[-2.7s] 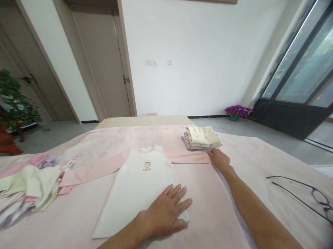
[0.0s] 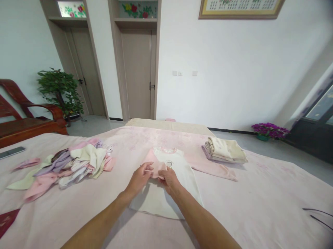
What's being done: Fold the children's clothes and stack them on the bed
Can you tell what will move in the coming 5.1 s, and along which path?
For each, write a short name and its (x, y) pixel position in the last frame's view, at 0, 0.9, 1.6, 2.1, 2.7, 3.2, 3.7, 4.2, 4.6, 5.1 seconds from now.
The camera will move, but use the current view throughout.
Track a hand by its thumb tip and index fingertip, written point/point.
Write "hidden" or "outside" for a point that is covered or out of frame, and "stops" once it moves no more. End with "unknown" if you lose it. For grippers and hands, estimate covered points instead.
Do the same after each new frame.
white shirt with pink sleeves: (168, 181) (176, 182) (175, 183) (175, 175) (174, 183) (178, 184) (175, 180) (175, 182) stops
left hand: (152, 172)/(154, 165) (154, 196)/(157, 194) (163, 150)/(162, 153) unknown
right hand: (157, 170)/(159, 166) (183, 135)/(181, 133) (173, 166)/(167, 163) (165, 192)/(162, 190) (187, 163)/(185, 164) (198, 167)/(200, 161) (170, 206)/(161, 203) (164, 195)/(158, 192) (162, 207)/(157, 206) (169, 215)/(161, 216)

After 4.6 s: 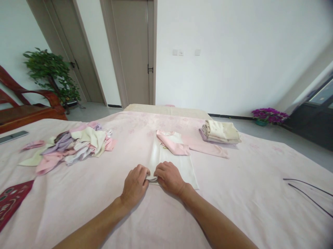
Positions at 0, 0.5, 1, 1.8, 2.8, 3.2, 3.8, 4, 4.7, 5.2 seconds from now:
left hand: (143, 180)/(149, 176) (152, 167)/(152, 170) (165, 168)/(162, 156) (161, 130)/(160, 131) (157, 133)/(157, 134) (156, 132)/(156, 132) (163, 137)/(160, 131) (160, 135)/(159, 131) (166, 175)/(166, 161) (170, 175)/(173, 169)
right hand: (159, 177)/(155, 177) (165, 183)/(159, 184) (184, 151)/(181, 146) (185, 145)/(185, 146) (159, 169)/(157, 170) (158, 170)/(157, 172) (156, 175)/(157, 178) (157, 173)/(155, 172) (180, 170)/(178, 175) (229, 154)/(232, 153)

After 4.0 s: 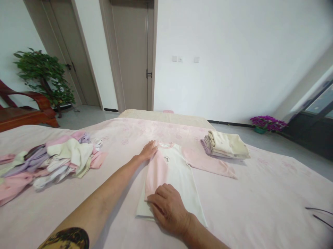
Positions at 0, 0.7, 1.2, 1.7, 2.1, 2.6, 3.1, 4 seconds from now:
white shirt with pink sleeves: (169, 176) (173, 178) (171, 175) (176, 180) (173, 181) (169, 180) (163, 177) (165, 178)
left hand: (157, 147)/(156, 142) (164, 205)/(165, 183) (170, 212)/(173, 199) (180, 165)/(180, 164) (169, 157)/(168, 154) (163, 135)/(162, 133) (156, 135)/(155, 133) (157, 142)/(158, 139)
right hand: (152, 206)/(150, 205) (182, 203)/(180, 208) (238, 174)/(241, 172) (217, 156)/(214, 158) (196, 176)/(196, 171) (198, 203)/(195, 185) (178, 191)/(176, 185) (186, 162)/(181, 158)

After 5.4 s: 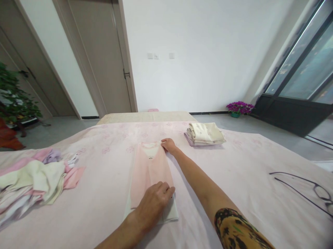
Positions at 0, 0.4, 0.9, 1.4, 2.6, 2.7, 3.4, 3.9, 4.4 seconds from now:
left hand: (168, 195)/(173, 192) (165, 198)/(168, 199) (151, 164)/(152, 158) (158, 172)/(161, 164) (167, 240)/(178, 207) outside/(178, 212) (125, 213)/(136, 207) (119, 211)/(130, 203) (127, 209)/(133, 204)
right hand: (160, 140)/(162, 139) (163, 146)/(161, 141) (163, 144)/(162, 141) (162, 145)/(162, 141) (156, 155)/(157, 147) (156, 155)/(157, 147) (156, 211)/(150, 189) (177, 206)/(167, 203) (170, 204)/(163, 202)

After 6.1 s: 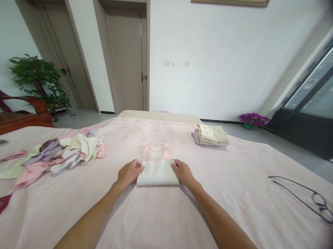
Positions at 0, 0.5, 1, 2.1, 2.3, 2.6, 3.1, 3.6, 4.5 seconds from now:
white shirt with pink sleeves: (158, 169) (158, 169) (157, 166) (157, 154) (157, 154) (157, 154) (157, 157) (160, 165) (158, 165)
left hand: (143, 167)/(140, 168) (135, 182)/(145, 170) (140, 173)/(145, 168) (143, 152)/(143, 154) (144, 152)/(142, 151) (150, 151)/(145, 154) (142, 160)/(144, 157) (153, 163)/(158, 158) (165, 177)/(170, 171)
right hand: (172, 164)/(172, 165) (178, 173)/(171, 167) (177, 181)/(171, 166) (172, 153)/(171, 154) (171, 154)/(174, 150) (171, 154)/(172, 153) (177, 159)/(173, 156) (180, 163)/(174, 159) (175, 164)/(174, 156)

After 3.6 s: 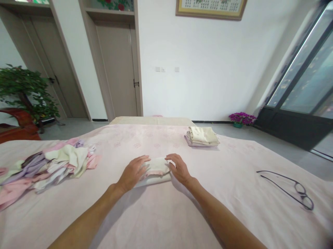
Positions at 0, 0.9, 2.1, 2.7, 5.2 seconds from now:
white shirt with pink sleeves: (154, 170) (152, 171) (161, 156) (207, 120) (204, 129)
left hand: (145, 168)/(151, 163) (158, 182)/(163, 175) (129, 177)/(131, 174) (132, 175)/(132, 175) unknown
right hand: (173, 166)/(166, 163) (168, 168)/(167, 160) (166, 154)/(162, 151) (207, 127)/(202, 121) (169, 166)/(167, 160)

